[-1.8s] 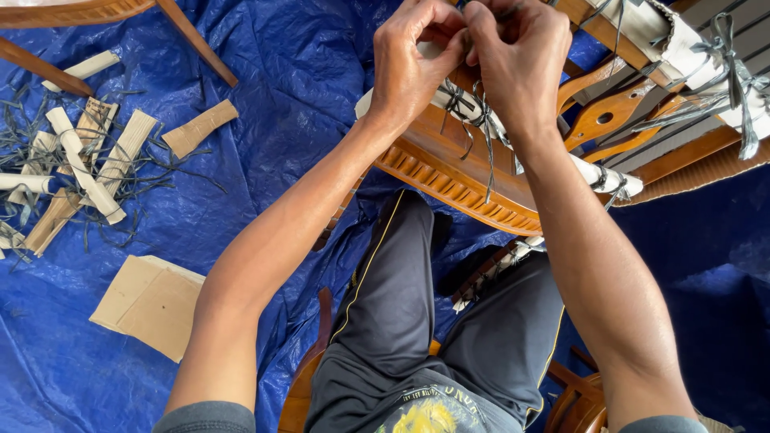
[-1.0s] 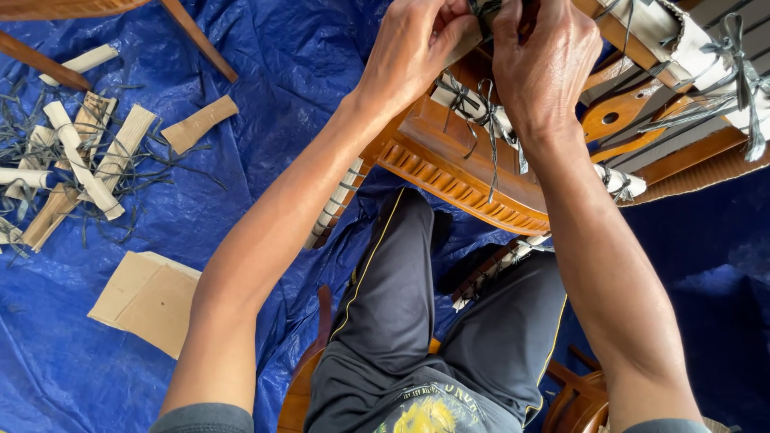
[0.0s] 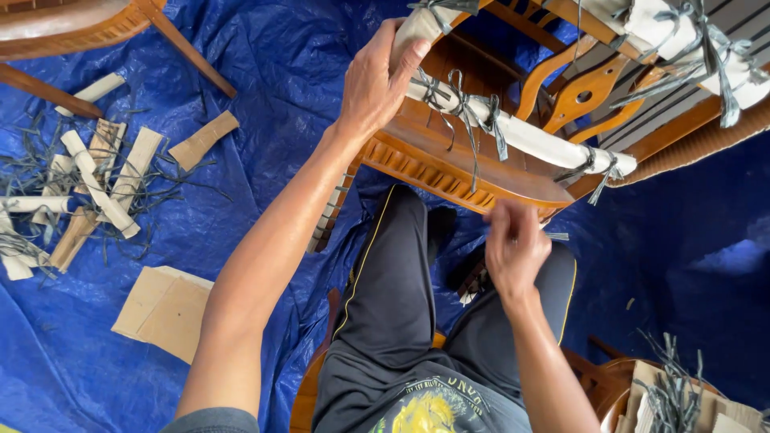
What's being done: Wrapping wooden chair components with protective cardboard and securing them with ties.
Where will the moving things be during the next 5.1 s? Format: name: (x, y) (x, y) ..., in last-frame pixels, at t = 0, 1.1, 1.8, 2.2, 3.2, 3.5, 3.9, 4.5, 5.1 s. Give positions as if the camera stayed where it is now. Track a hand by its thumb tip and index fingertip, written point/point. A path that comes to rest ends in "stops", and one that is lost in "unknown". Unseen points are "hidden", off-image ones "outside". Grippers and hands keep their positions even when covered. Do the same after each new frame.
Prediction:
grey plastic tie strip: hidden hidden hidden outside (468, 254) (501, 182) (434, 13) outside outside
left hand: (424, 42)/(413, 28) (385, 93)/(362, 61) (466, 299)/(477, 281) (462, 294)/(472, 276) (442, 256)/(452, 258) (329, 137)/(338, 138) (402, 9)/outside outside/(394, 23) outside
right hand: (503, 205)/(504, 205) (543, 369)/(551, 366) outside outside (486, 287)/(485, 289) (512, 196)/(513, 200) (448, 22)/(455, 6) (414, 30)/(416, 42) (419, 28)/(427, 23)

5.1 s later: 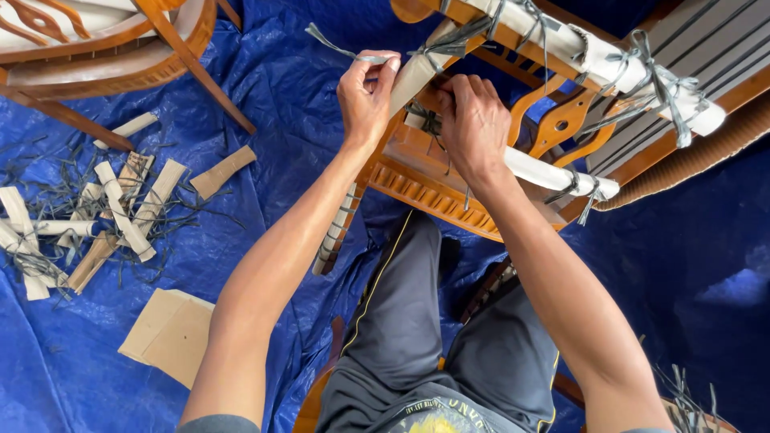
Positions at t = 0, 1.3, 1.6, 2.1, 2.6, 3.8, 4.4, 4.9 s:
grey plastic tie strip: (367, 58) (410, 104) (424, 93) (439, 103) (435, 109) (415, 72) (426, 56) (433, 72)
left hand: (395, 59)/(395, 59) (402, 99)/(404, 89) (427, 120)/(433, 109) (416, 81)/(422, 87) (428, 92)/(417, 98) (393, 70)/(387, 76) (412, 55)/(415, 52) (430, 83)/(428, 69)
right hand: (445, 97)/(453, 93) (444, 98)/(447, 96) (432, 91)/(436, 84) (428, 103)/(427, 100) (442, 114)/(440, 100) (426, 61)/(433, 68) (423, 66)/(432, 70) (442, 82)/(441, 70)

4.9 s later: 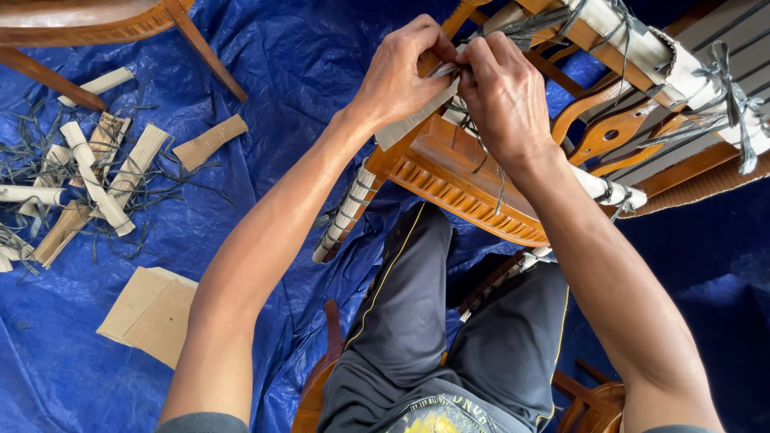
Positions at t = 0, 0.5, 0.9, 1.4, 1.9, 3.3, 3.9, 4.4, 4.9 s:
grey plastic tie strip: (455, 63) (458, 70) (454, 60) (442, 121) stops
left hand: (449, 73)/(448, 58) (448, 56)/(454, 47) (443, 50)/(439, 46) (426, 71)/(427, 63) (421, 84)/(408, 88) (297, 95)/(279, 93) (466, 294)/(465, 271) (456, 291)/(460, 274) (443, 291)/(458, 274)
right hand: (464, 75)/(465, 62) (466, 64)/(474, 57) (466, 76)/(467, 64) (488, 163)/(492, 162) (464, 325)/(464, 323) (545, 429)/(548, 427) outside outside outside

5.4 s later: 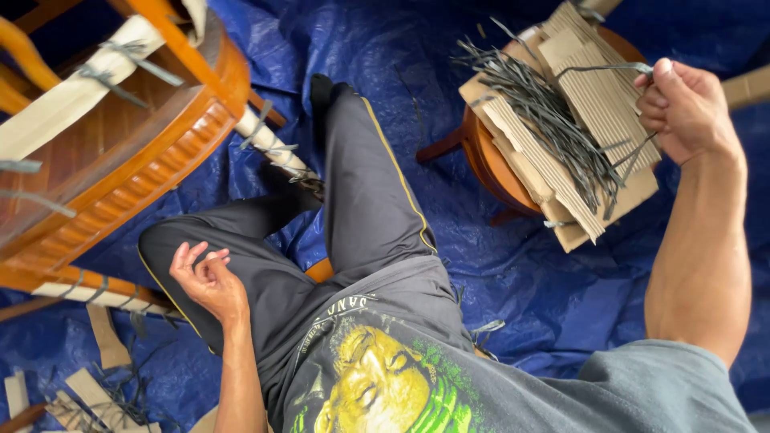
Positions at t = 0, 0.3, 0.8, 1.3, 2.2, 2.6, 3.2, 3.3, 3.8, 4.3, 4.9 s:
grey plastic tie strip: (626, 69) outside (166, 218) (50, 275) (82, 241) (94, 238) outside outside outside outside outside
left hand: (211, 256)/(183, 243) (205, 266)/(190, 258) (88, 343)/(90, 336) outside (10, 239)/(49, 234) (35, 229)/(62, 219) outside outside outside outside outside
right hand: (652, 60)/(639, 85) (539, 20)/(531, 50) (186, 210)/(192, 220) (29, 261)/(37, 257) (68, 229)/(55, 231) (80, 233)/(69, 234) (74, 236)/(71, 230) (75, 235)/(72, 230) (24, 255)/outside outside outside

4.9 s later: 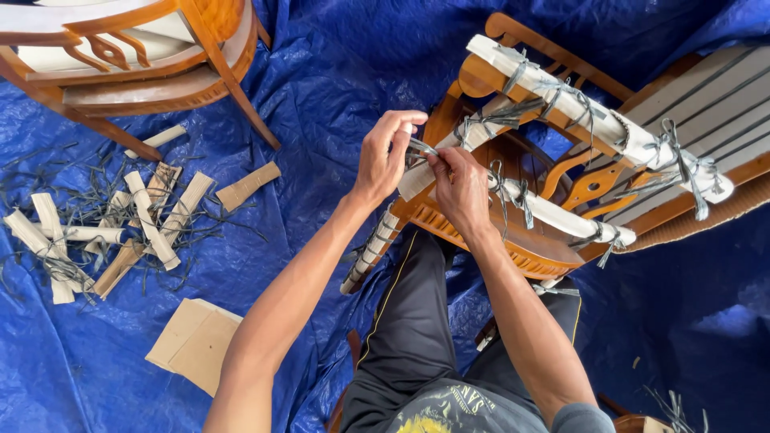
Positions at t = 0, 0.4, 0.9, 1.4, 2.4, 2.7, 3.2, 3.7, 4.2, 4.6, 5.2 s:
grey plastic tie strip: (420, 147) (429, 158) (435, 162) (429, 147) (439, 152) (440, 137) (429, 156) (435, 157) (433, 145) (434, 152) (470, 158)
left hand: (414, 129)/(423, 120) (425, 162)/(431, 153) (437, 146)/(426, 156) (424, 133)/(428, 141) (435, 154)/(431, 152) (433, 137)/(433, 135) (423, 156)/(427, 149) (429, 156)/(428, 152) (426, 147)/(433, 139) (426, 139)/(425, 134) (389, 220)/(386, 217)
right hand: (431, 156)/(435, 155) (434, 163)/(439, 162) (441, 171)/(443, 162) (438, 173)/(442, 165) (436, 153)/(438, 148) (432, 155)/(433, 149) (434, 162)/(432, 155) (438, 158)/(441, 151) (438, 150)/(444, 146) (441, 163)/(443, 159) (539, 292)/(547, 292)

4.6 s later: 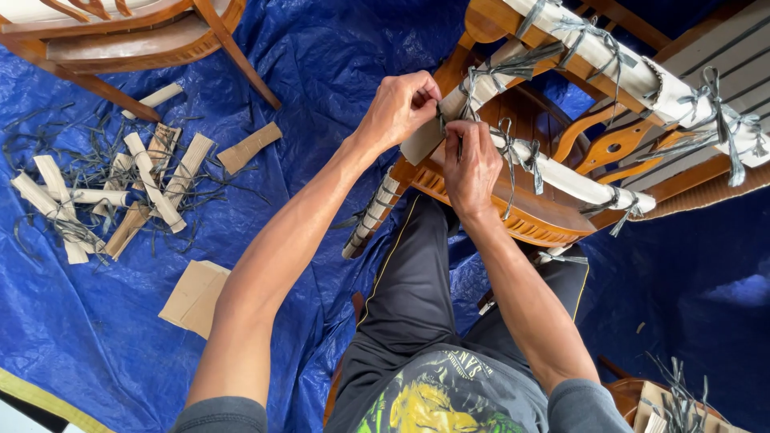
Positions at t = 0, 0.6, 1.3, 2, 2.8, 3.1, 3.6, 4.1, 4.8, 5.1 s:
grey plastic tie strip: (442, 118) (482, 123) (482, 123) (482, 123) (482, 123) (482, 123) (482, 123) (482, 123) hidden hidden
left hand: (435, 104)/(435, 99) (396, 193)/(393, 190) (389, 270)/(386, 261) (395, 270)/(395, 258) (388, 267)/(388, 255) (387, 265)/(387, 253) (384, 258)/(384, 247) (390, 254)/(391, 244) (458, 290)/(470, 278) (456, 293)/(464, 282)
right hand: (451, 130)/(453, 126) (555, 268)/(564, 268) (565, 313)/(563, 308) (554, 307)/(554, 305) (537, 309)/(537, 305) (538, 302)/(535, 301) (537, 295)/(533, 295) (539, 302)/(536, 300) outside outside

